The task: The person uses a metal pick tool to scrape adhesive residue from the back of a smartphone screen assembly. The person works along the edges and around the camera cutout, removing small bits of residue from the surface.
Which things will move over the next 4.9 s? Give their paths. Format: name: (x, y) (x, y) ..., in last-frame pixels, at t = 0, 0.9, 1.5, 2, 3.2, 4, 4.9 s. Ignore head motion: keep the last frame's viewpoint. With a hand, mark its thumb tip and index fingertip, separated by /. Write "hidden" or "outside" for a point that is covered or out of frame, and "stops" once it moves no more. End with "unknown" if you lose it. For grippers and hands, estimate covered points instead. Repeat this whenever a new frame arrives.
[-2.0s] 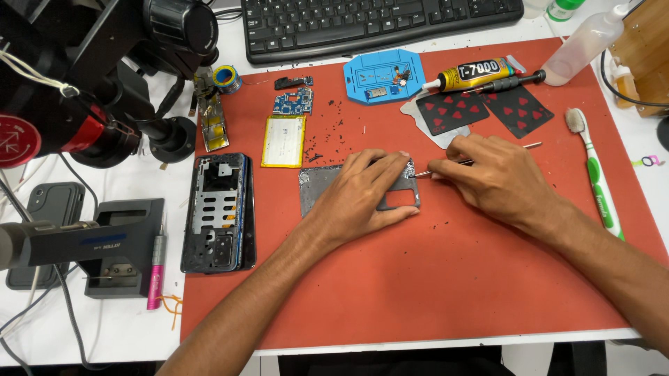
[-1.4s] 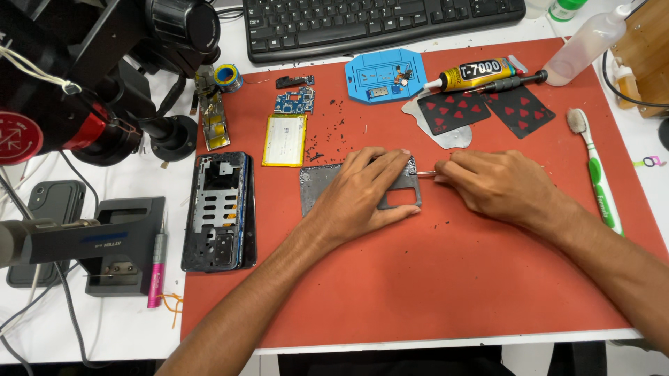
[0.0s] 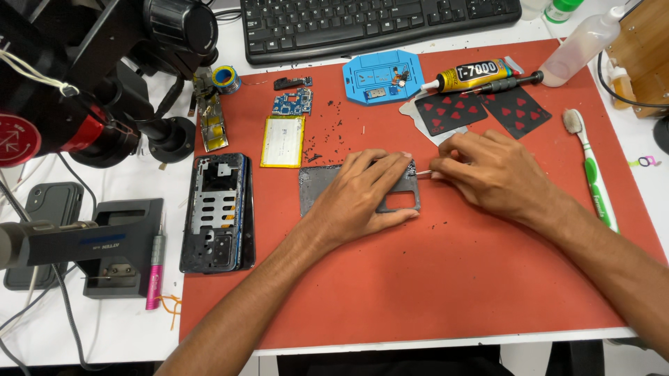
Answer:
left hand: (413, 213)/(412, 158) (415, 213)/(414, 171) (416, 215)/(412, 175) (418, 209)/(408, 164) (419, 215)/(410, 174) stops

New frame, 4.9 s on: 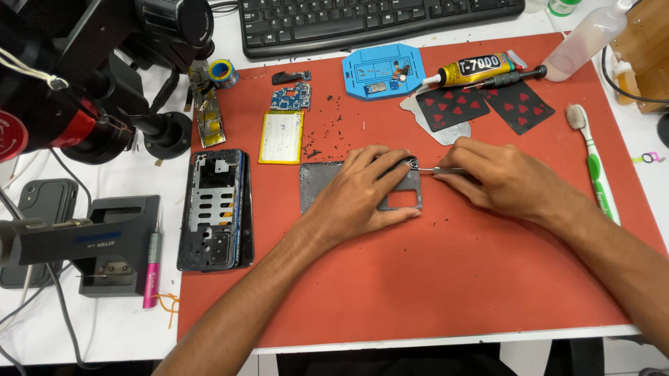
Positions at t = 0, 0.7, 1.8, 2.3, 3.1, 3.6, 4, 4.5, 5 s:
left hand: (420, 212)/(413, 166) (419, 212)/(413, 161) (418, 215)/(412, 141) stops
right hand: (441, 176)/(441, 168) (442, 165)/(434, 165) (434, 181)/(448, 164) (437, 160)/(434, 161) (438, 171)/(450, 163) (438, 169)/(447, 163) (431, 175)/(436, 154) (434, 167)/(447, 162) (430, 170)/(453, 161)

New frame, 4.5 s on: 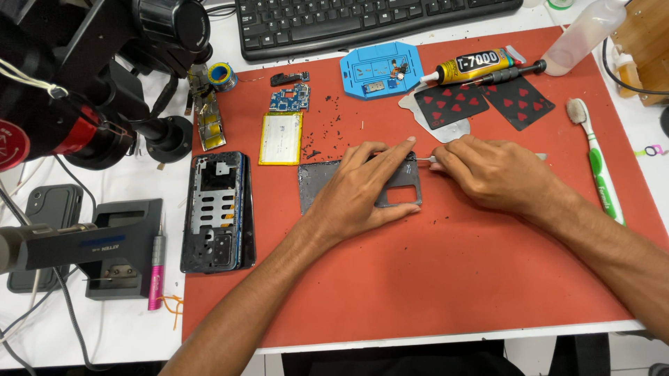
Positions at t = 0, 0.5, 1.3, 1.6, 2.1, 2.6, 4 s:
dark gray phone back panel: (360, 184) (360, 185) (360, 185) (360, 184) (361, 184) (362, 188) (351, 204)
left hand: (418, 208)/(412, 141) (418, 208)/(413, 142) (418, 210)/(412, 142) (419, 209)/(410, 138) (415, 212)/(413, 138) (418, 215)/(414, 143) (382, 172)/(393, 178)
right hand: (434, 164)/(447, 159) (430, 167)/(453, 158) (439, 163)/(462, 166) (432, 157)/(441, 157) (433, 167)/(440, 153) (438, 170)/(450, 167) (438, 167)/(435, 168)

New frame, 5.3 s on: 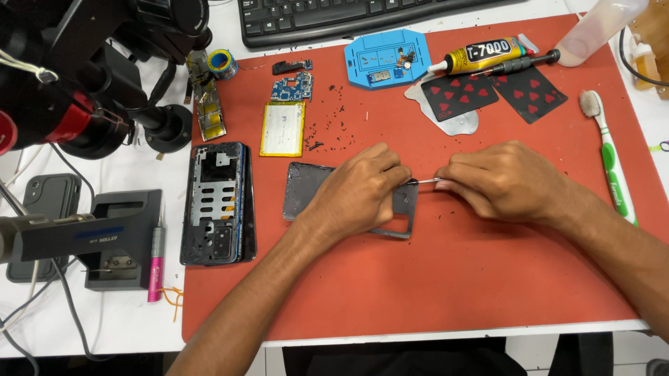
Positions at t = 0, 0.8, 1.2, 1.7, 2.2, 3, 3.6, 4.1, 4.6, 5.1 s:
thin metal pick tool: (439, 180) (437, 174) (439, 174) (437, 166) (438, 168) (431, 167) (431, 174) (429, 172) (432, 174) (433, 178)
left hand: (380, 182)/(399, 183) (381, 173)/(399, 174) (378, 173)/(396, 174) (385, 165)/(398, 165) (378, 169)/(400, 166) (380, 167)/(376, 178) (381, 175)/(376, 186) (383, 173)/(372, 187) (388, 173)/(376, 188) (375, 185)/(370, 192)
right hand: (440, 183)/(442, 181) (431, 180)/(438, 169) (437, 180)/(431, 183) (430, 170)/(439, 158) (434, 173)/(432, 165) (427, 167)/(434, 156) (422, 188)/(433, 163) (426, 177)/(431, 171) (436, 173)/(428, 173) (429, 181)/(433, 172)

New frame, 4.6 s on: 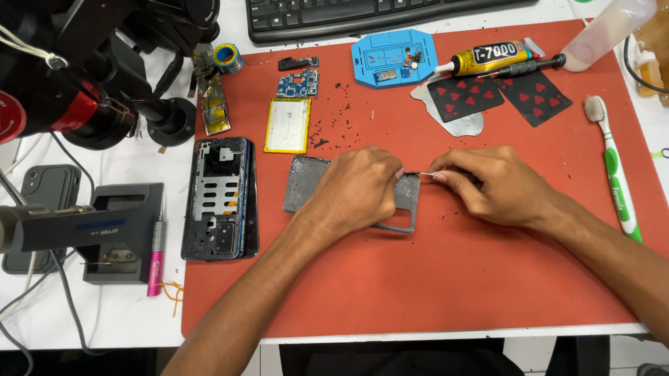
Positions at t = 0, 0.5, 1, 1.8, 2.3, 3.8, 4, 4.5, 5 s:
thin metal pick tool: (437, 174) (438, 178) (440, 176) (445, 171) (441, 170) (437, 167) (453, 152) (442, 169) (439, 185)
left hand: (392, 172)/(380, 187) (379, 183)/(374, 190) (389, 180)/(384, 190) (395, 176)/(390, 183) (391, 170)/(390, 173) (394, 165)/(395, 170) (396, 169)/(400, 170) (411, 173)/(414, 148) (414, 192)/(411, 190)
right hand: (441, 173)/(433, 173) (434, 180)/(438, 172) (441, 178)/(431, 171) (437, 173)/(441, 162) (439, 173)/(440, 169) (436, 172)/(441, 163) (449, 152)/(449, 154) (431, 170)/(424, 163) (434, 190)/(446, 191)

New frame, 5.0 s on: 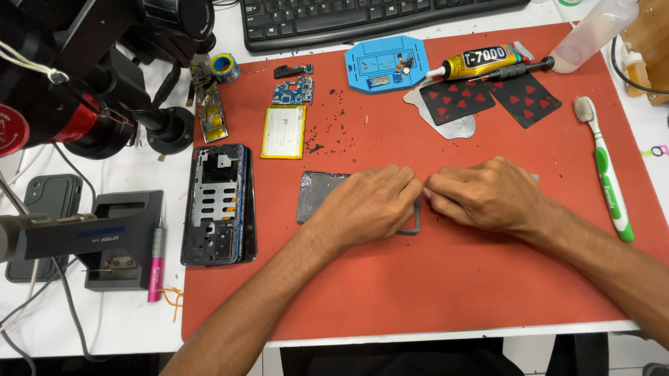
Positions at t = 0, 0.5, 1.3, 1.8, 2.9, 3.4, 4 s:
thin metal pick tool: (433, 188) (429, 186) (449, 185) (448, 179) (433, 196) (432, 200) (435, 187)
left hand: (408, 196)/(405, 194) (412, 199)/(399, 195) (408, 191)/(394, 216) (411, 184)/(408, 204) (419, 203)/(403, 218) (418, 204)/(405, 220) (402, 192)/(409, 190)
right hand: (428, 193)/(440, 194) (426, 190)/(434, 192) (429, 194)/(432, 180) (434, 181)/(419, 177) (431, 200)/(446, 198) (434, 202)/(454, 206) (429, 187)/(422, 184)

